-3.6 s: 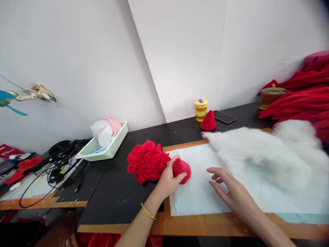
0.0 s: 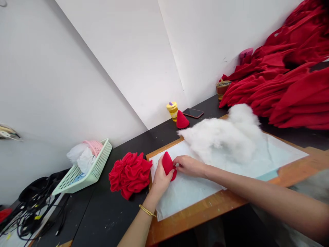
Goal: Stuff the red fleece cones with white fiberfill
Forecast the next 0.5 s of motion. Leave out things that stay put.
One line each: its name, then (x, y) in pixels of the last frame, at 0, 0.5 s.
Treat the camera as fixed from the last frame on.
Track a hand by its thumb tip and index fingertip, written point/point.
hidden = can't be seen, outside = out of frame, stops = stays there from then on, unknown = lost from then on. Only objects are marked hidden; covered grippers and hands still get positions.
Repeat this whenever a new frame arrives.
short stuffed red fleece cone: (169, 165) (154, 164)
left hand: (173, 169)/(164, 156) (156, 159)/(158, 155)
right hand: (178, 168)/(172, 170) (180, 162)/(175, 156)

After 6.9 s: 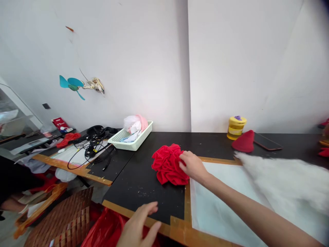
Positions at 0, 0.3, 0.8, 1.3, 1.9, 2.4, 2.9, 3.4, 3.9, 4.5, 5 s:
long red fleece cone: (183, 167) (193, 157) (217, 172) (224, 191) (234, 194) stops
tuft of white fiberfill: hidden hidden hidden (289, 163) (295, 175) (230, 155) (256, 180) (257, 181) outside outside (267, 245)
left hand: (154, 221)/(156, 205) (192, 167)/(178, 151) (209, 166)/(211, 164) (217, 200)/(224, 188) (291, 164)/(285, 164) (233, 152)/(230, 152) (242, 183)/(247, 186) (260, 188)/(250, 170) (256, 200)/(257, 199) outside/(256, 214) (256, 241)/(261, 236)
right hand: (182, 161)/(181, 163) (199, 143)/(194, 147) (227, 176)/(222, 176) (302, 155)/(291, 157) (313, 193)/(292, 163) (313, 205)/(296, 198) (282, 171)/(266, 167) (271, 194)/(259, 187) outside (279, 246)/(262, 230) outside/(264, 231)

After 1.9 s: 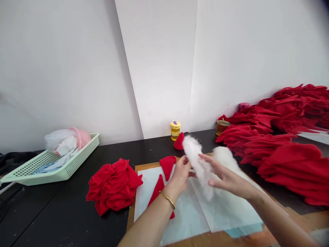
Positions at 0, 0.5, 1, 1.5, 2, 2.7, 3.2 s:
tuft of white fiberfill: (198, 165) (165, 159) (180, 177) (180, 178) (242, 132) (186, 236) (185, 234)
left hand: (195, 158)/(195, 157) (166, 157)/(165, 157) (171, 184)/(174, 185) (180, 185)/(177, 170) (181, 194)/(181, 194) (192, 245)/(181, 207) (178, 236)/(182, 228)
right hand: (204, 176)/(196, 156) (210, 181)/(203, 180) (192, 164)/(186, 163) (188, 186)/(181, 182) (242, 141)/(237, 133) (190, 230)/(180, 223) (191, 241)/(183, 222)

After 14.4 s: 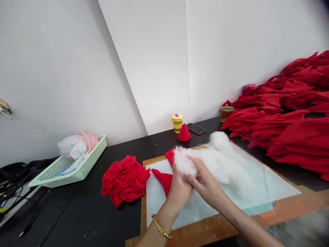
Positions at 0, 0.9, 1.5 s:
tuft of white fiberfill: (185, 162) (185, 171) (207, 183)
left hand: (201, 173)/(190, 158) (184, 177)/(183, 173) (206, 211)/(205, 184)
right hand: (188, 175)/(185, 156) (193, 173)/(190, 166) (201, 178)/(196, 173)

